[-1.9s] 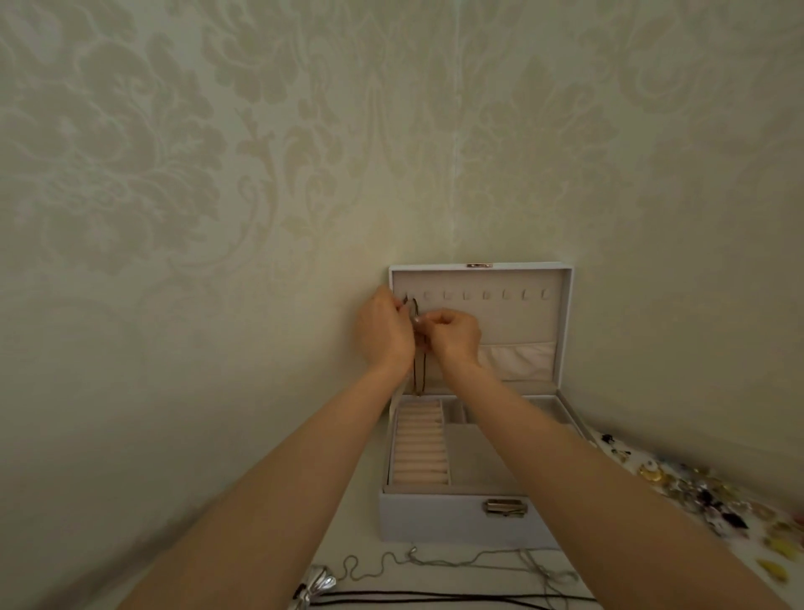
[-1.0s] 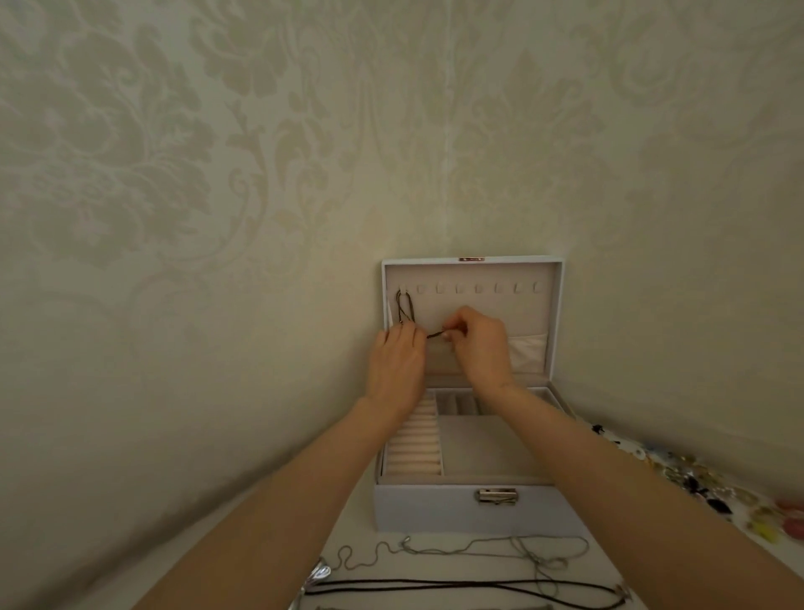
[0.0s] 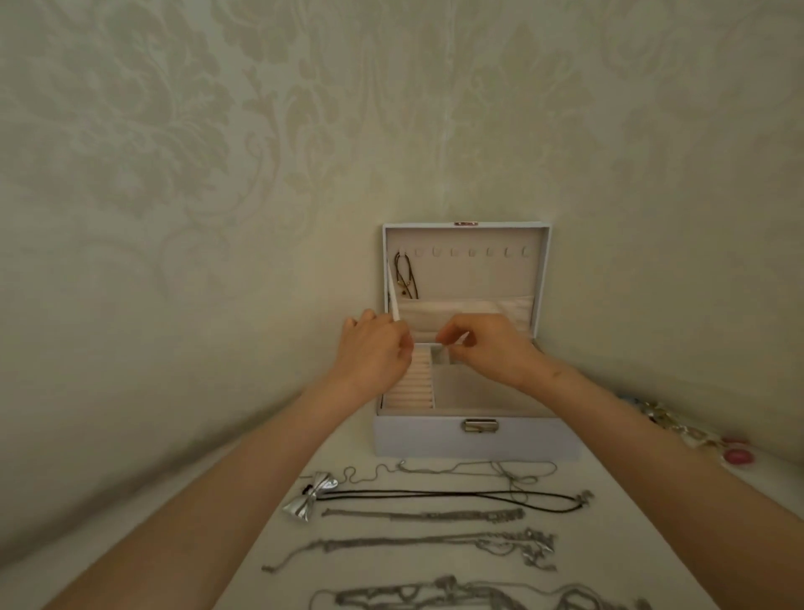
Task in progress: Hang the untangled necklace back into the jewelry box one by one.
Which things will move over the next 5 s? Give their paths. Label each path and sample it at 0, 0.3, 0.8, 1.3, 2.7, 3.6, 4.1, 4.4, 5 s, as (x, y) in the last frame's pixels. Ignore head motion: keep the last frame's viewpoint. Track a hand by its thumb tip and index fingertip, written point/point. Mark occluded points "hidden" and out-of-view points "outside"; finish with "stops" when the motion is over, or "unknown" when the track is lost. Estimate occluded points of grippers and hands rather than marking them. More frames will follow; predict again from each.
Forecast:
thin silver chain necklace: (452, 469) (452, 469) (455, 468) (456, 430) (421, 316) (465, 326) (440, 313) (427, 302) (428, 300)
left hand: (410, 336)/(412, 338) (435, 453)/(425, 448) (432, 464)/(426, 445) (475, 396)/(483, 409) (417, 292)/(420, 313) (461, 311)/(458, 322) (437, 279)/(436, 284) (420, 255)/(417, 258) (419, 235)/(407, 233)
right hand: (449, 347)/(436, 341) (478, 443)/(478, 443) (504, 462)/(502, 461) (480, 373)/(492, 373) (477, 336)/(490, 333) (483, 311)/(488, 308) (455, 293)/(460, 291) (437, 286)/(436, 279) (432, 274)/(432, 270)

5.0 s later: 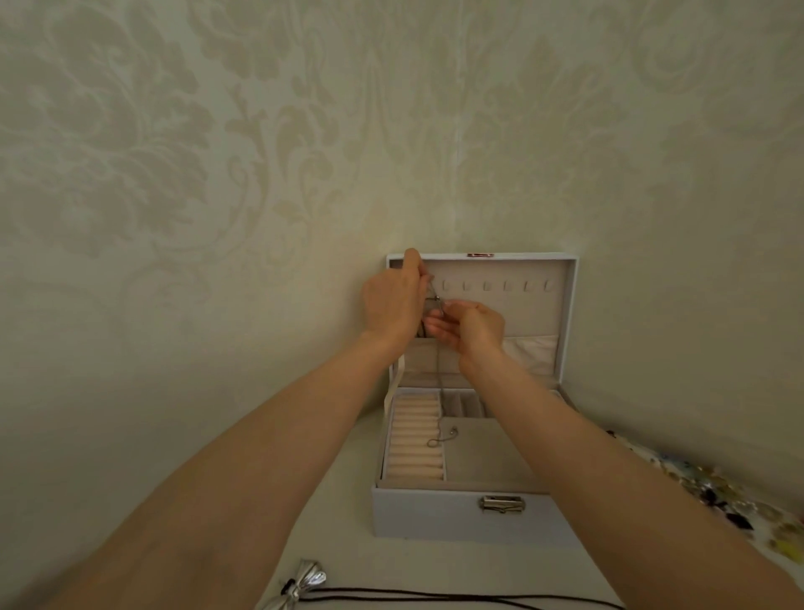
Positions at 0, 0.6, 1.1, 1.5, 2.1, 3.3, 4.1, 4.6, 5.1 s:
thin silver chain necklace: (437, 340) (435, 323) (438, 332) (437, 335) (437, 332) (430, 326) (434, 320) (433, 341) (433, 341)
left hand: (427, 267)/(413, 264) (411, 354)/(437, 339) (415, 351)/(429, 341) (427, 356)/(430, 343) (435, 363)/(433, 343) (436, 357)/(450, 352) (451, 336)/(445, 345) (444, 344)/(441, 325) (393, 406)/(364, 389)
right hand: (442, 311)/(442, 306) (443, 347)/(445, 356) (507, 296)/(497, 291) (501, 281)/(490, 276) (474, 249)/(462, 244) (485, 350)/(468, 345) (486, 330)/(482, 326) (491, 338)/(480, 333) (547, 390)/(558, 376)

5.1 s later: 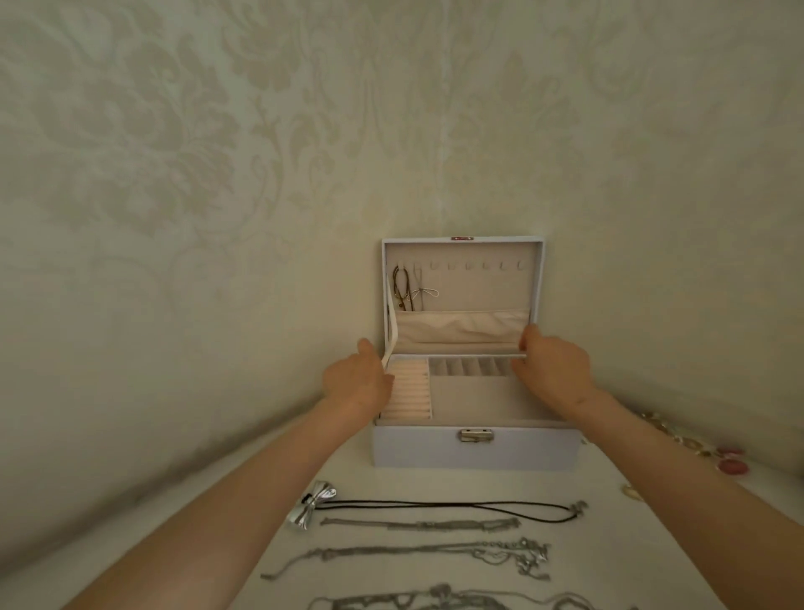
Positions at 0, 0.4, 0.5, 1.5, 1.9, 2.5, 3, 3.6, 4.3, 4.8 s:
white jewelry box: (465, 367) (464, 366) (463, 369) (460, 385) stops
black cord necklace with silver bow: (436, 504) (436, 504) (436, 504) (415, 514) (461, 432) (453, 308) (442, 295) (454, 302) (444, 354) (431, 369)
left hand: (389, 366)/(364, 353) (380, 383)/(373, 384) (376, 387)/(372, 384) (323, 486)/(325, 458) (423, 346)/(422, 328) (427, 388)/(430, 382) (442, 335)/(453, 348) (432, 339)/(435, 343) (426, 350)/(411, 357) (437, 376)/(427, 370)
right hand: (518, 352)/(527, 341) (559, 374)/(557, 378) (557, 376)/(557, 381) (458, 375)/(446, 378) (427, 380)/(420, 378) (464, 273)/(462, 301) (454, 252)/(450, 277) (468, 278)/(466, 301) (492, 367)/(494, 383) (444, 362)/(437, 358)

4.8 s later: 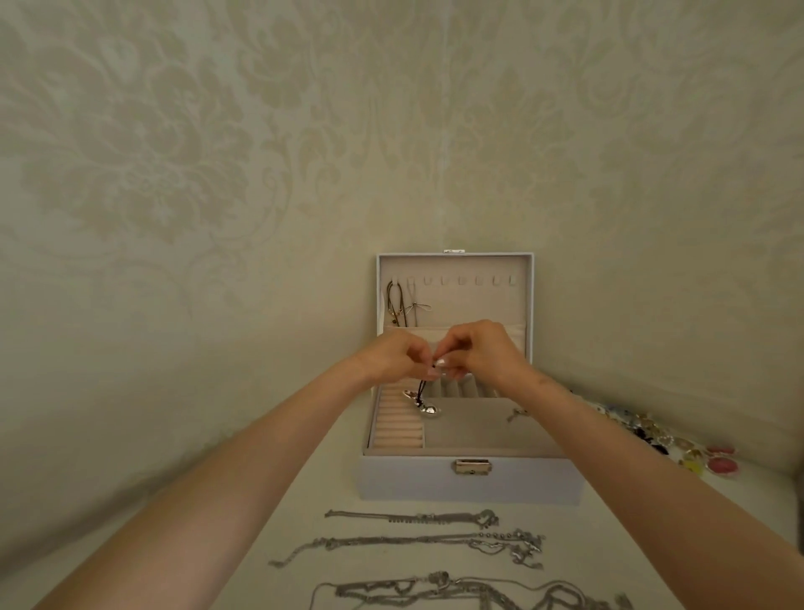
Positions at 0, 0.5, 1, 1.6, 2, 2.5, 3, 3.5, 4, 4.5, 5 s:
black cord necklace with silver bow: (431, 370) (436, 364) (441, 358) (434, 369) (438, 343) (440, 356) (439, 343) (436, 325) (429, 330) stops
left hand: (436, 376)/(427, 371) (439, 367)/(422, 365) (432, 356)/(431, 356) (434, 349)/(437, 351) (425, 325)/(425, 323) (425, 326)/(430, 316) (425, 293)/(422, 286) (412, 268)/(411, 268) (417, 286)/(416, 287) (415, 310)/(416, 309) (408, 331)/(418, 321)
right hand: (444, 364)/(437, 360) (450, 366)/(449, 360) (441, 347)/(446, 346) (430, 363)/(440, 356) (449, 344)/(450, 346) (427, 326)/(424, 301) (426, 305)/(431, 295) (440, 270)/(439, 266) (427, 300)/(432, 291) (430, 313)/(429, 310) (421, 329)/(422, 332)

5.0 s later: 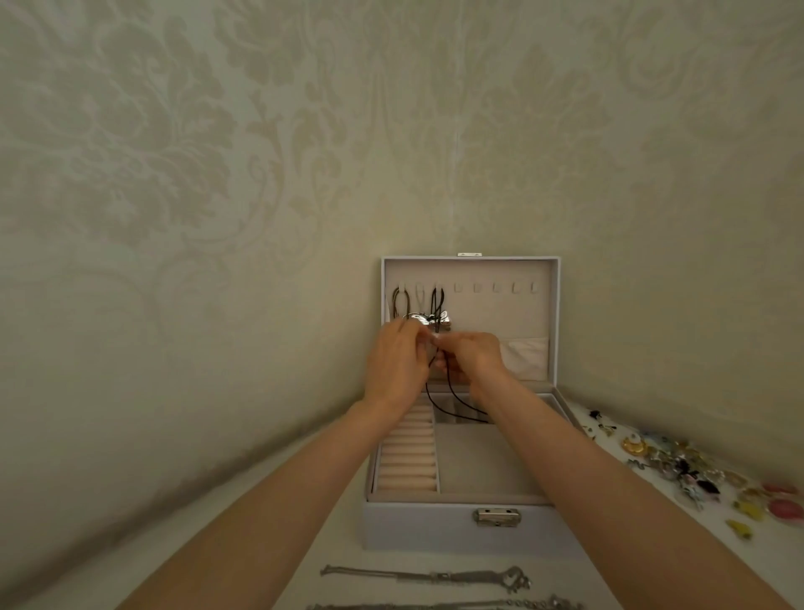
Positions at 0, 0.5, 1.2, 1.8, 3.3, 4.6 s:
black cord necklace with silver bow: (440, 345) (439, 351) (448, 333) (439, 316) stops
silver beaded chain necklace: (426, 577) (426, 577) (426, 577) (426, 577) (471, 572) (464, 445)
left hand: (417, 344)/(428, 333) (421, 376)/(434, 357) (423, 368)/(428, 358) (430, 348)/(427, 331) (451, 482)/(461, 474) (468, 400)/(465, 407)
right hand: (431, 341)/(431, 344) (437, 365)/(437, 364) (501, 293)/(499, 295) (479, 334)/(478, 335) (478, 507)/(468, 520) (494, 378)/(494, 384)

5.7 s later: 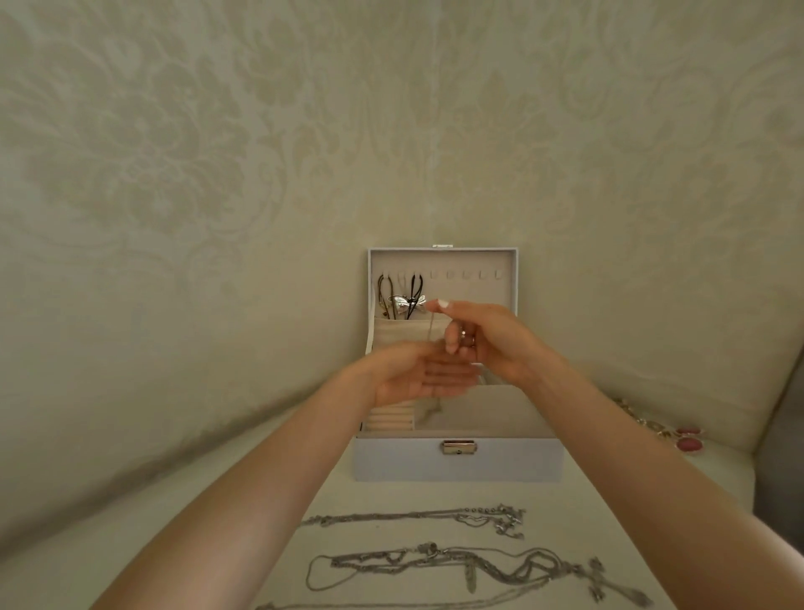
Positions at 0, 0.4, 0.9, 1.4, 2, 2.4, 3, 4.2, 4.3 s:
silver beaded chain necklace: (431, 345) (415, 340) (435, 291) (435, 294) (434, 283) (435, 291) (436, 303) stops
left hand: (456, 347)/(475, 364) (438, 305)/(435, 317) (428, 285)/(426, 295) (420, 268)/(415, 274) (424, 284)/(421, 292) (430, 303)/(432, 302) (429, 331)/(427, 322) (357, 393)/(349, 407) (352, 397)/(344, 410)
right hand: (438, 306)/(424, 312) (455, 342)/(445, 320) (449, 304)/(440, 308) (444, 266)/(450, 275) (439, 289)/(444, 293) (432, 303)/(435, 305) (444, 318)/(447, 305) (535, 385)/(536, 390) (531, 388)/(535, 392)

